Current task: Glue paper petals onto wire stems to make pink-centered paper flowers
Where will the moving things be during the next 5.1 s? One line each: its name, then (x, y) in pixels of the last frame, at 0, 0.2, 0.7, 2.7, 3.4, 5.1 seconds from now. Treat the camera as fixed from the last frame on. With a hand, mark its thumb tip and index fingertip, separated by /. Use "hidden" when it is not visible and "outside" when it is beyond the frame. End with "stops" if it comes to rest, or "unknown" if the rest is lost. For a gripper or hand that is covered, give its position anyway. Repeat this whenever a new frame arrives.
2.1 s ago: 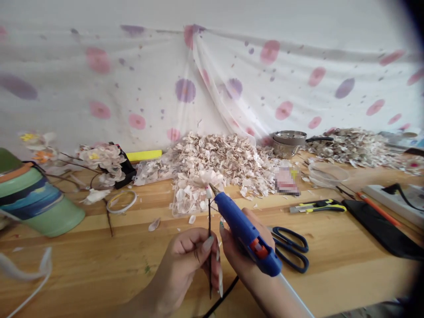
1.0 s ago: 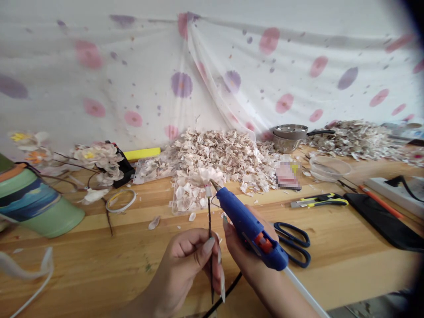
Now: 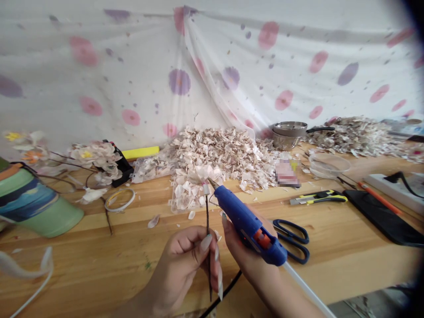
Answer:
blue hot glue gun: (248, 223) (247, 223) (239, 221) (124, 243) stops
pink-centered paper flower on wire stem: (207, 198) (206, 197) (203, 196) (159, 236) (215, 204) hidden
left hand: (216, 240)/(214, 254) (216, 240)/(215, 254) (218, 234)/(219, 245) (180, 299)/(189, 299) (211, 232)/(211, 248) unknown
right hand: (227, 218)/(237, 237) (226, 218)/(236, 237) (223, 219)/(233, 235) (205, 199)/(204, 200) (263, 184)/(264, 188) (264, 184)/(263, 186)

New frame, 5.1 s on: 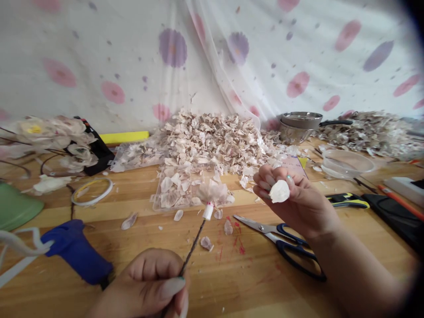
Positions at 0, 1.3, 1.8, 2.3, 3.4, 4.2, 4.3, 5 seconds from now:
pink-centered paper flower on wire stem: hidden hidden hidden (208, 221) (189, 199) (190, 202) (188, 199) (201, 206)
white paper petal: (280, 192) (230, 210) (229, 207) (228, 207) (220, 236) (206, 243) (204, 246) (202, 268)
right hand: (285, 185)/(281, 186) (244, 199)/(247, 204) (241, 197)/(243, 198) (246, 215)/(232, 215) (225, 229)/(223, 229) (230, 216)/(229, 218) (229, 219)/(227, 220) (212, 272)/(202, 277)

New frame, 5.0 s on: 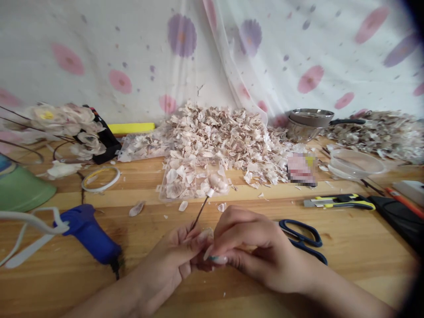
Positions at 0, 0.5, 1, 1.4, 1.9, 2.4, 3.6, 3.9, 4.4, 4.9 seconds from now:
pink-centered paper flower on wire stem: (207, 198) (197, 193) (195, 191) (205, 196) (182, 186) (190, 190) (206, 200) (207, 203) (211, 217) (212, 217)
white paper petal: (207, 254) (215, 243) (224, 239) (230, 239) (208, 243) (212, 262) (271, 165) (250, 186) (232, 213) (230, 208)
left hand: (213, 235)/(205, 243) (208, 225)/(202, 230) (209, 226)/(204, 225) (219, 245)/(192, 246) (199, 234)/(174, 243) (199, 236)/(189, 251) (200, 227)/(183, 261) (199, 231)/(183, 264) (204, 238)/(174, 272) (204, 242)/(174, 276)
right hand: (218, 258)/(208, 262) (222, 249)/(215, 252) (228, 234)/(226, 233) (227, 225)/(225, 225) (252, 219)/(242, 203) (220, 255)/(214, 254) (276, 172)/(277, 181) (260, 188)/(263, 192) (238, 211)/(244, 215) (234, 205)/(242, 210)

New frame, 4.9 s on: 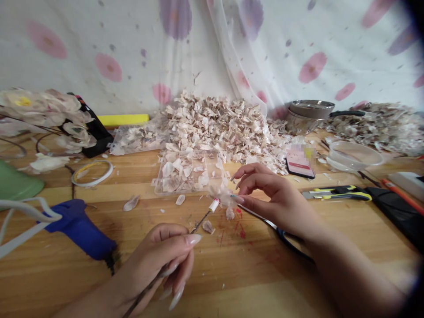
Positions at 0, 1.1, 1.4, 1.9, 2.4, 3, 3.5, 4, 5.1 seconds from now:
left hand: (203, 236)/(171, 271) (201, 238)/(166, 274) (196, 234)/(165, 272) (197, 234)/(165, 270) (203, 239)/(171, 274) (206, 243)/(177, 281) (209, 245)/(174, 288) unknown
right hand: (234, 197)/(242, 203) (247, 177)/(247, 181) (248, 193)/(243, 194) (229, 197)/(236, 199) (233, 201)/(242, 208) (229, 202)/(240, 208) (230, 201)/(243, 201) (235, 203)/(232, 205) (270, 175)/(269, 181)

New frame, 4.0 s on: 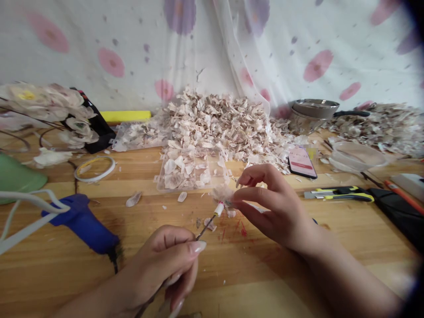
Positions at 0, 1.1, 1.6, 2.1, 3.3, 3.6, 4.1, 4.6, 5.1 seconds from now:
pink-centered paper flower on wire stem: hidden (210, 207) (196, 291) hidden (225, 219) (219, 212) (223, 223) stops
right hand: (238, 201)/(235, 203) (274, 173)/(274, 180) (234, 195)/(233, 184) (234, 196)/(226, 170) (232, 211)/(217, 219) (231, 213)/(214, 212) (233, 213)/(219, 231) (231, 211)/(215, 220) (241, 210)/(217, 220)

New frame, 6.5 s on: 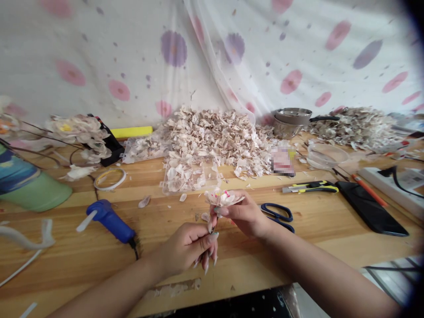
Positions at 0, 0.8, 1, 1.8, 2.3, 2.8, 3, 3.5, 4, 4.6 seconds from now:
pink-centered paper flower on wire stem: (217, 214) (217, 220) (215, 216) (215, 216) (215, 214) (214, 216) (215, 215) (204, 197) (198, 195) (195, 204)
left hand: (219, 235)/(213, 259) (218, 240)/(204, 262) (216, 235)/(204, 258) (215, 235)/(204, 258) (215, 234)/(204, 256) (212, 237)/(200, 260) (214, 237)/(202, 259) (199, 223)/(188, 248) (189, 218)/(176, 246) (179, 230)/(160, 263)
right hand: (217, 213)/(213, 217) (219, 218)/(212, 222) (219, 216)/(212, 217) (218, 214)/(211, 217) (217, 211)/(210, 213) (221, 208)/(211, 217) (218, 209)/(212, 217) (215, 200)/(214, 207) (268, 202)/(267, 200) (268, 235)/(268, 228)

